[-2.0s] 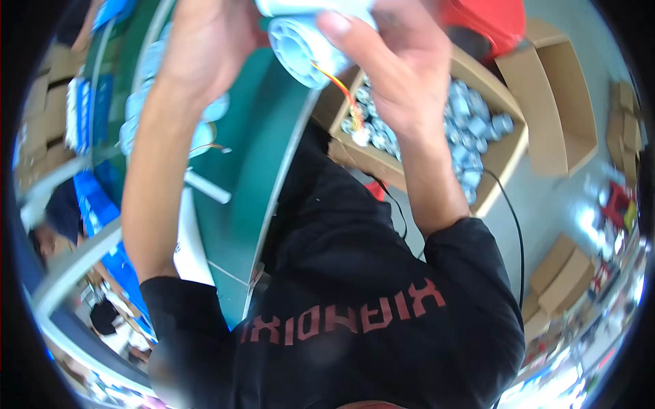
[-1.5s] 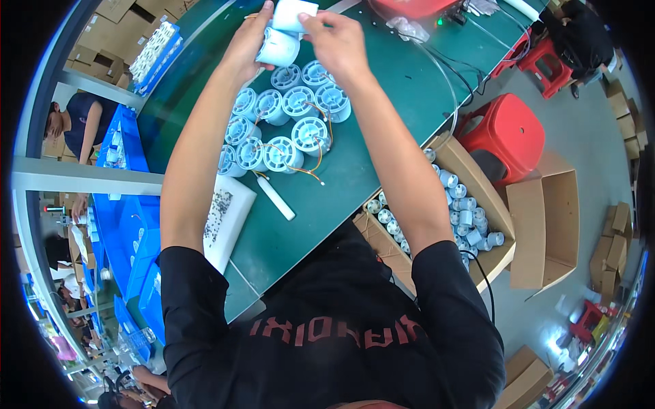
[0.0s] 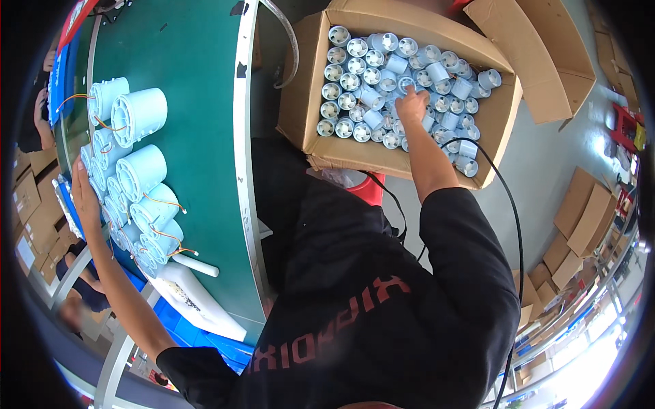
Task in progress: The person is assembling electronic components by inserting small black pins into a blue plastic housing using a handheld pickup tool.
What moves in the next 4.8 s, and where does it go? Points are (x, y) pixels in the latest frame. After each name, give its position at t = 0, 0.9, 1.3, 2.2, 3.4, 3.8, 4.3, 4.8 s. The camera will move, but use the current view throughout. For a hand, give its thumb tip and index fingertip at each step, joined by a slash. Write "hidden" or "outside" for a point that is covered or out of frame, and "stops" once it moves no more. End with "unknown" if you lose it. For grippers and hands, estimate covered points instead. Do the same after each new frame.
white pen-shaped pickup tool: (194, 265) (194, 265) (194, 265) (194, 265) (194, 265) (194, 265) (194, 265) (193, 309)
light blue cylindrical housing: hidden hidden hidden hidden (106, 269) (144, 236) (199, 356) (235, 336)
light blue cylindrical housing: hidden hidden hidden hidden (116, 250) (138, 246) (177, 247) (177, 247)
light blue cylindrical housing: (407, 87) (317, 48) (177, 132) (126, 115) (126, 115) (126, 115) hidden hidden
left hand: (79, 165)/(82, 153) (61, 192)/(46, 181) (188, 203)/(160, 178) (181, 209)/(156, 188) (117, 269)/(94, 267) (158, 243)/(133, 233) (204, 361)/(186, 343) (250, 332)/(217, 334)
right hand: (399, 101)/(406, 88) (375, 76)/(353, 66) (188, 142)/(148, 141) (381, 96)/(390, 80) (134, 270)/(79, 224) (159, 260)/(105, 207) (223, 222)/(200, 199) (226, 319)/(196, 292)

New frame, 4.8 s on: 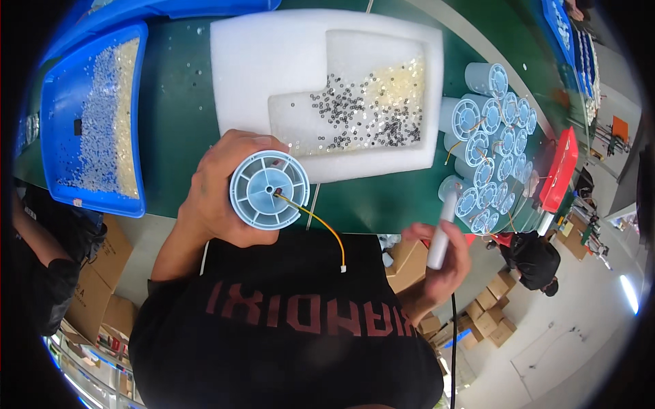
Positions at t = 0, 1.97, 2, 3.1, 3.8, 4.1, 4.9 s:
white pen-shaped pickup tool: (443, 227) (338, 160) (333, 158) (336, 140) (320, 144) (326, 181) (318, 181)
light blue cylindrical housing: (269, 190) (227, 207) (226, 207) (202, 205) (168, 125) (212, 123) (228, 132)
left hand: (276, 208)/(263, 144) (250, 270)/(231, 152) (248, 271)/(231, 151) (226, 236)/(200, 132) (151, 167)/(152, 108) (175, 152)/(188, 106) (200, 159)/(209, 120)
right hand: (415, 249)/(437, 213) (300, 152)/(317, 132) (299, 152)/(316, 132) (306, 141)/(340, 113) (321, 148)/(326, 132) (321, 180)/(329, 159) (316, 182)/(320, 162)

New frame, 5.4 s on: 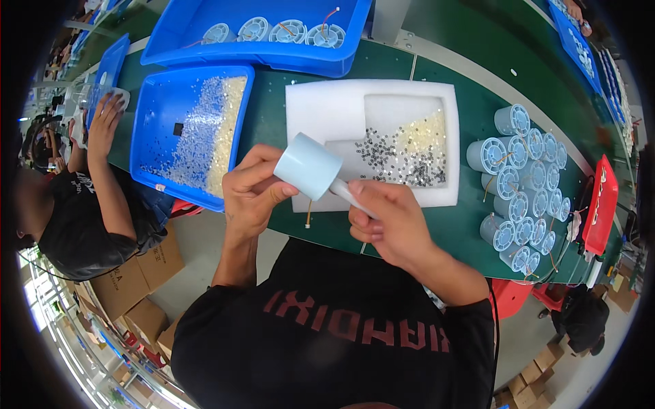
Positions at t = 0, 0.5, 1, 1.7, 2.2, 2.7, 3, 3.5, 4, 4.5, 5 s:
white pen-shaped pickup tool: (351, 196) (348, 180) (373, 221) (408, 194) (490, 171) (427, 190) (438, 188) (421, 197) (418, 194) (410, 185) (403, 203)
light blue cylindrical housing: (309, 167) (311, 146) (324, 139) (307, 86) (332, 14) hidden hidden hidden hidden hidden hidden
light blue cylindrical housing: (487, 155) (487, 155) (487, 155) (487, 155) (486, 156) (365, 161) (274, 145) (288, 157) (290, 159) (290, 162) (296, 147)
left hand: (296, 189)/(296, 165) (309, 176)/(295, 123) (322, 153)/(310, 110) (300, 107)/(295, 40) (341, 2)/outside (363, 190)/(342, 115) (226, 149)/(261, 120) (235, 150)/(274, 129) (230, 152)/(279, 130) (230, 157)/(283, 132) (249, 148)/(284, 124)
right hand: (350, 197)/(341, 185) (353, 181)/(347, 186) (356, 208)/(324, 170) (398, 195)/(396, 150) (483, 170)/(495, 161) (401, 203)/(407, 166) (416, 209)/(420, 157) (392, 187)/(398, 176) (389, 188)/(394, 179) (382, 185)/(418, 160) (397, 209)/(405, 189)

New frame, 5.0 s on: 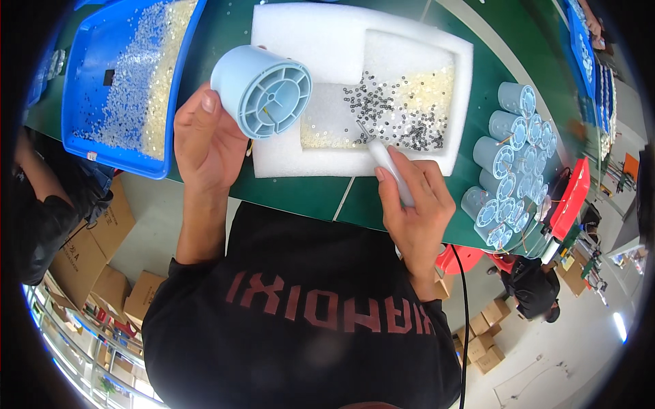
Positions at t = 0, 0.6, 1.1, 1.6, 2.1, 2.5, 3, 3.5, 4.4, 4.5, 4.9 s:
white pen-shaped pickup tool: (389, 169) (384, 189) (387, 184) (359, 166) (357, 204) (352, 223) (425, 240) (490, 181) (504, 189) stops
light blue cylindrical housing: (262, 92) (340, 133) (346, 141) (321, 136) (272, 96) (307, 111) outside outside hidden hidden hidden
left hand: (196, 97)/(245, 59) (284, 122)/(312, 104) (311, 142)/(319, 126) (293, 143)/(307, 112) (290, 119)/(247, 23) (287, 122)/(297, 67) (198, 2)/outside outside outside outside outside
right hand: (381, 174)/(395, 153) (373, 193)/(389, 168) (376, 174)/(377, 164) (354, 164)/(334, 158) (345, 172)/(333, 140) (334, 205)/(303, 160) (399, 225)/(389, 215) (482, 177)/(501, 169) (491, 174)/(509, 171) stops

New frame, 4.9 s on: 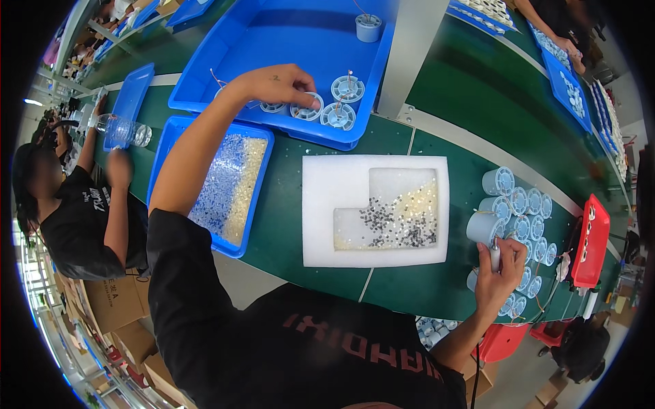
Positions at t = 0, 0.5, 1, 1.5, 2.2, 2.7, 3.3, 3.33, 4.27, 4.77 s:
white pen-shaped pickup tool: (495, 258) (496, 266) (446, 293) (403, 241) (395, 264) (386, 265) (396, 255) (397, 252) (393, 266) (378, 266)
light blue cylindrical housing: (485, 228) (485, 232) (402, 261) (283, 197) (299, 217) (299, 219) (302, 219) (302, 219) (343, 223) (344, 232)
left hand: (315, 105)/(309, 98) (274, 75)/(266, 82) (262, 137)/(260, 101) (244, 206)/(279, 180) (264, 201)/(307, 186) (262, 201)/(307, 188) unknown
right hand: (483, 249)/(497, 241) (481, 254)/(498, 246) (403, 283)/(426, 263) (394, 253)/(407, 206) (371, 254)/(378, 246) (369, 253)/(374, 244) (372, 249)/(396, 228) (373, 249)/(404, 225) (395, 273)/(397, 253) (378, 272)/(385, 250)

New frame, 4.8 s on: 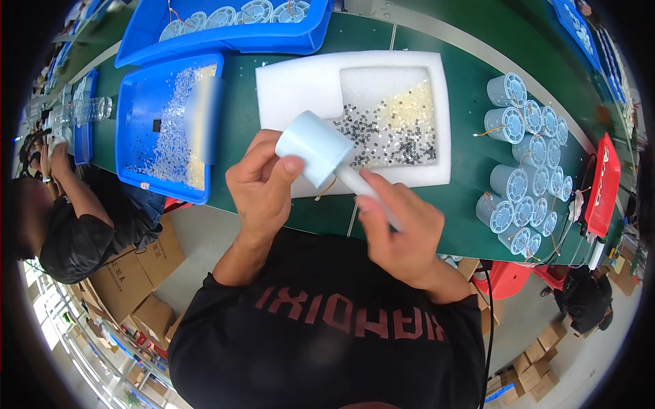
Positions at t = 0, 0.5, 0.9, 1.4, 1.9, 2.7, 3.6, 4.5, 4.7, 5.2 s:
white pen-shaped pickup tool: (363, 191) (346, 214) (370, 237) (345, 219) (512, 96) (470, 161) (405, 181) (390, 168) (381, 173) (399, 179)
light blue cylindrical housing: (314, 149) (285, 181) (273, 131) (300, 137) (145, 13) hidden hidden hidden hidden hidden
light blue cylindrical housing: (507, 90) (507, 90) (507, 90) (507, 90) (503, 92) (362, 96) (279, 131) stops
left hand: (295, 158)/(294, 143) (273, 226)/(256, 172) (286, 144)/(254, 100) (301, 151)/(287, 111) (147, 6)/(133, 5) (314, 137)/(295, 60) (230, 132)/(264, 104) stops
right hand: (364, 199)/(371, 170) (349, 209)/(324, 208) (359, 186)/(349, 152) (321, 219)/(292, 175) (505, 99)/(516, 84) (400, 124)/(425, 82) (403, 187)/(396, 164) (397, 190)/(377, 167) (390, 190)/(363, 171) (403, 200)/(395, 175)

